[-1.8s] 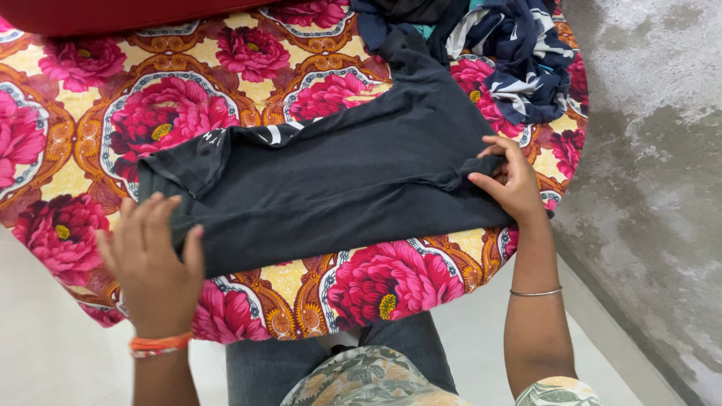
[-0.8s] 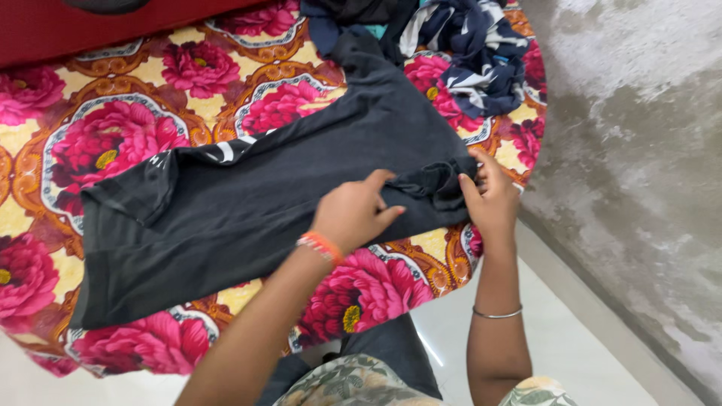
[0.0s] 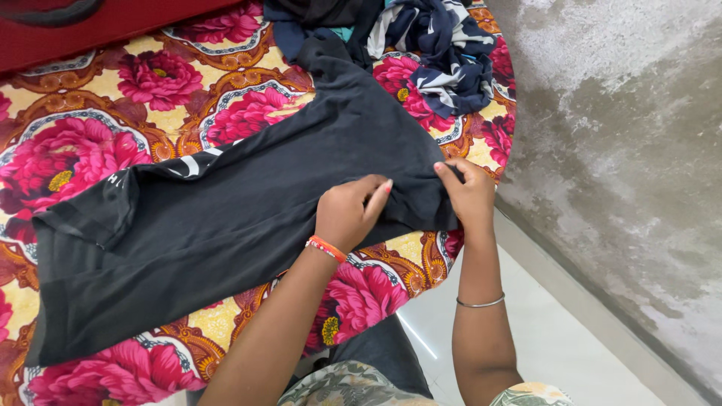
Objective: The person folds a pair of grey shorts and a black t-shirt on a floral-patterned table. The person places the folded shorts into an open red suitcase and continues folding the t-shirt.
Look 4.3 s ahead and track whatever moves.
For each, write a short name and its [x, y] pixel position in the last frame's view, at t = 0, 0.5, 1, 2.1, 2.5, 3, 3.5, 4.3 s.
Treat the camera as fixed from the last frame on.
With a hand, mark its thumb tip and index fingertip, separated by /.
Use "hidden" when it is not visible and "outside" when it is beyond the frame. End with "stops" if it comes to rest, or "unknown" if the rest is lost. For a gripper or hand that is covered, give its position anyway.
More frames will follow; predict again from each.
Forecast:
black t-shirt with white lettering: [259, 209] [261, 207] [255, 202] [243, 203] [255, 199] [255, 203] [271, 201] [267, 196]
left hand: [389, 191]/[387, 183] [383, 197]/[373, 182] [373, 186]/[375, 162] [351, 183]/[360, 167] [279, 220]/[259, 188] [56, 263]/[17, 259] [164, 196]/[118, 173] [106, 182]/[99, 181]
right hand: [439, 167]/[444, 170] [462, 161]/[471, 142] [455, 158]/[441, 136] [473, 154]/[475, 135] [390, 215]/[390, 174] [392, 218]/[391, 175] [337, 101]/[343, 71] [403, 91]/[396, 79]

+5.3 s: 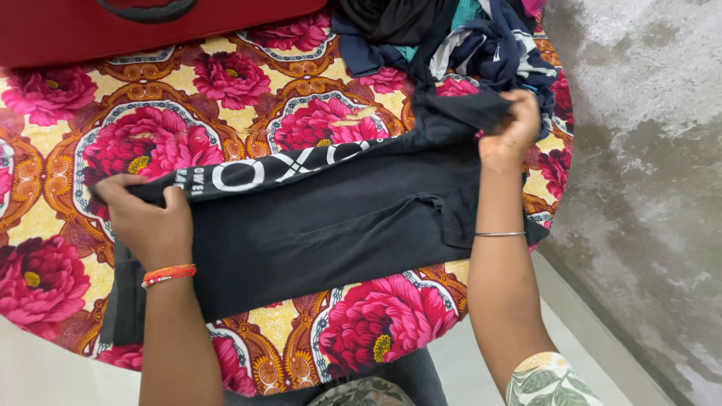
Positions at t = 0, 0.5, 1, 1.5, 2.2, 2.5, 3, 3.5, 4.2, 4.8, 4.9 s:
left hand: [165, 192]/[137, 183] [131, 186]/[96, 173] [200, 187]/[189, 180] [184, 186]/[178, 186] [175, 188]/[168, 189] [164, 197]/[157, 183] [151, 256]/[139, 247] [138, 230]/[99, 238] [130, 203]/[108, 208] [114, 185]/[82, 173] [158, 189]/[115, 163]
right hand: [508, 106]/[509, 100] [603, 130]/[576, 125] [474, 104]/[480, 110] [503, 110]/[512, 112] [483, 129]/[490, 122] [427, 119]/[432, 105] [373, 155]/[372, 139] [374, 164]/[371, 145] stops

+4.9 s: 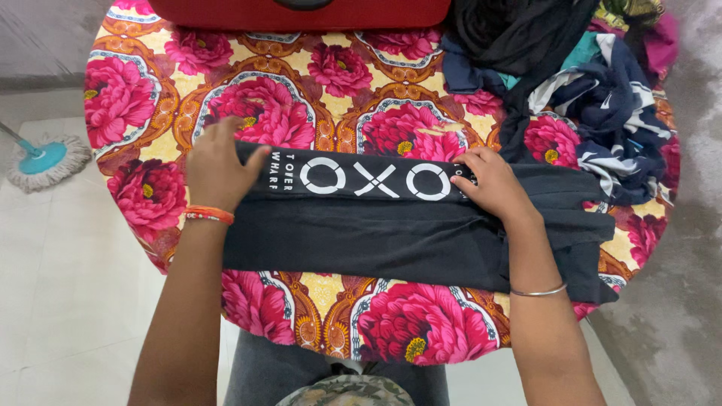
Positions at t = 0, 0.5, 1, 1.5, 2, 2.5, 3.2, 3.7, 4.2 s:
black t-shirt with white lettering: [400, 217] [400, 217] [400, 217] [400, 217] [400, 217] [400, 217] [391, 208] [387, 193] [387, 195]
left hand: [263, 156]/[239, 126] [305, 184]/[279, 138] [325, 197]/[305, 154] [277, 230]/[268, 196] [254, 215]/[247, 203] [293, 267]/[282, 211] [412, 214]/[412, 185] [496, 210]/[517, 174] [494, 219]/[512, 194]
right hand: [454, 181]/[457, 161] [448, 183]/[464, 147] [415, 201]/[425, 162] [414, 204]/[422, 166] [414, 204]/[424, 164] [412, 206]/[422, 165] [562, 239]/[566, 213] [583, 167]/[582, 158] [566, 176]/[576, 168]

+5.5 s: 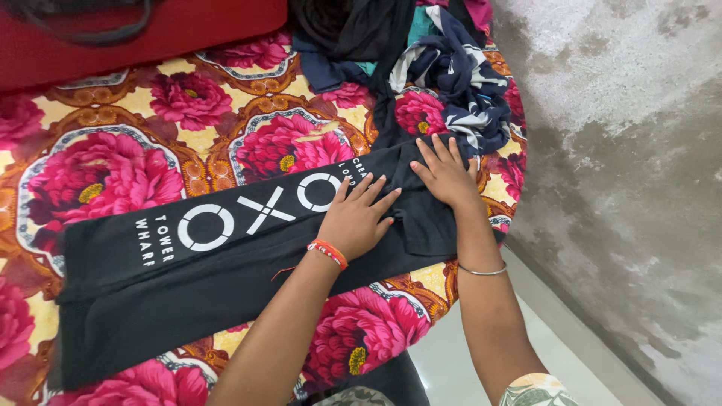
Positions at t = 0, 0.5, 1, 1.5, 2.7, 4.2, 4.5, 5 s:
black t-shirt with white lettering: [276, 239] [276, 239] [276, 239] [293, 235] [291, 230] [294, 228] [322, 226] [349, 230]
left hand: [391, 222]/[398, 188] [280, 289]/[251, 237] [93, 309]/[38, 284] [101, 286]/[51, 302] [72, 266]/[41, 256] [72, 265]/[73, 235] [160, 212]/[155, 175] [316, 321]/[276, 235]
right hand: [413, 167]/[421, 141] [390, 165]/[399, 138] [331, 240]/[324, 194] [251, 266]/[247, 211] [247, 269]/[239, 215] [245, 263]/[232, 213] [261, 259]/[254, 212] [286, 247]/[274, 221]

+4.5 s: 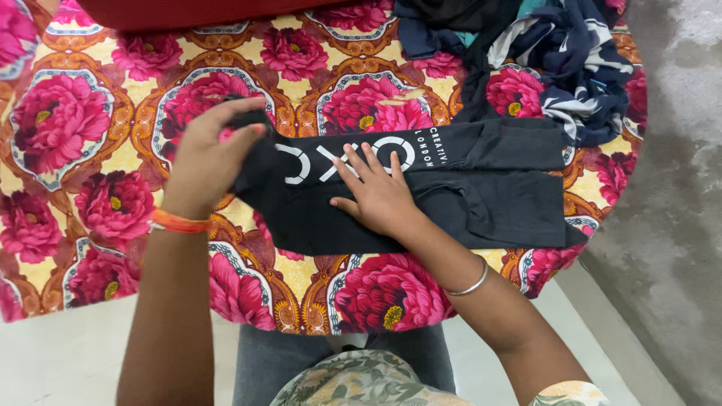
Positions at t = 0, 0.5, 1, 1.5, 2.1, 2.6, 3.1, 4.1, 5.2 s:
black t-shirt with white lettering: [397, 188] [422, 198] [424, 191] [424, 191] [415, 193] [459, 177] [472, 181] [402, 202] [414, 192]
left hand: [267, 137]/[268, 105] [377, 268]/[358, 178] [371, 261]/[357, 199] [347, 213]/[337, 187] [315, 185]/[311, 171] [419, 127]/[421, 101] [565, 212]/[550, 153] [291, 263]/[294, 197] [285, 259]/[263, 215]
right hand: [336, 206]/[338, 161] [358, 204]/[351, 177] [392, 163]/[399, 134] [345, 205]/[360, 154] [335, 213]/[347, 160] [422, 201]/[418, 177] [579, 156]/[535, 163] [303, 179]/[311, 165] [352, 138]/[364, 132]

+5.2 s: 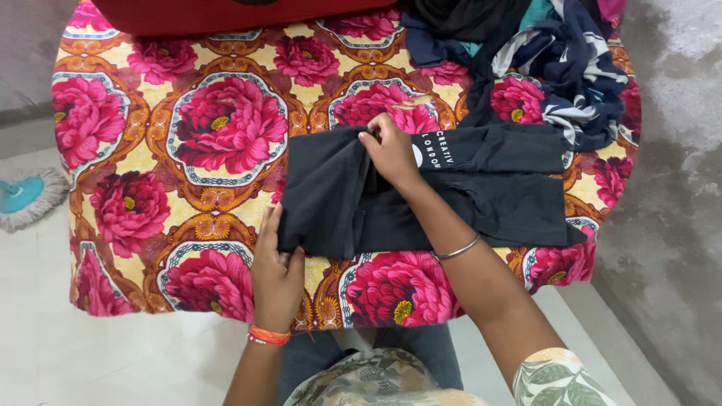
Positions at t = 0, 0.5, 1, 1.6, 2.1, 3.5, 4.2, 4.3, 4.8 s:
black t-shirt with white lettering: [420, 189] [427, 195] [423, 188] [425, 194] [426, 186] [431, 185] [471, 178] [471, 176] [482, 182]
left hand: [296, 250]/[277, 206] [305, 250]/[293, 208] [299, 247]/[288, 205] [318, 257]/[312, 213] [318, 252]/[311, 210] [334, 176]/[339, 155] [558, 206]/[538, 148] [550, 207]/[536, 145] [479, 246]/[494, 192]
right hand: [360, 136]/[371, 131] [355, 182]/[362, 150] [388, 210]/[375, 195] [382, 174]/[387, 164] [370, 144]/[383, 137] [374, 199]/[378, 161] [541, 149]/[517, 166] [530, 150]/[515, 161] [560, 168]/[573, 150]

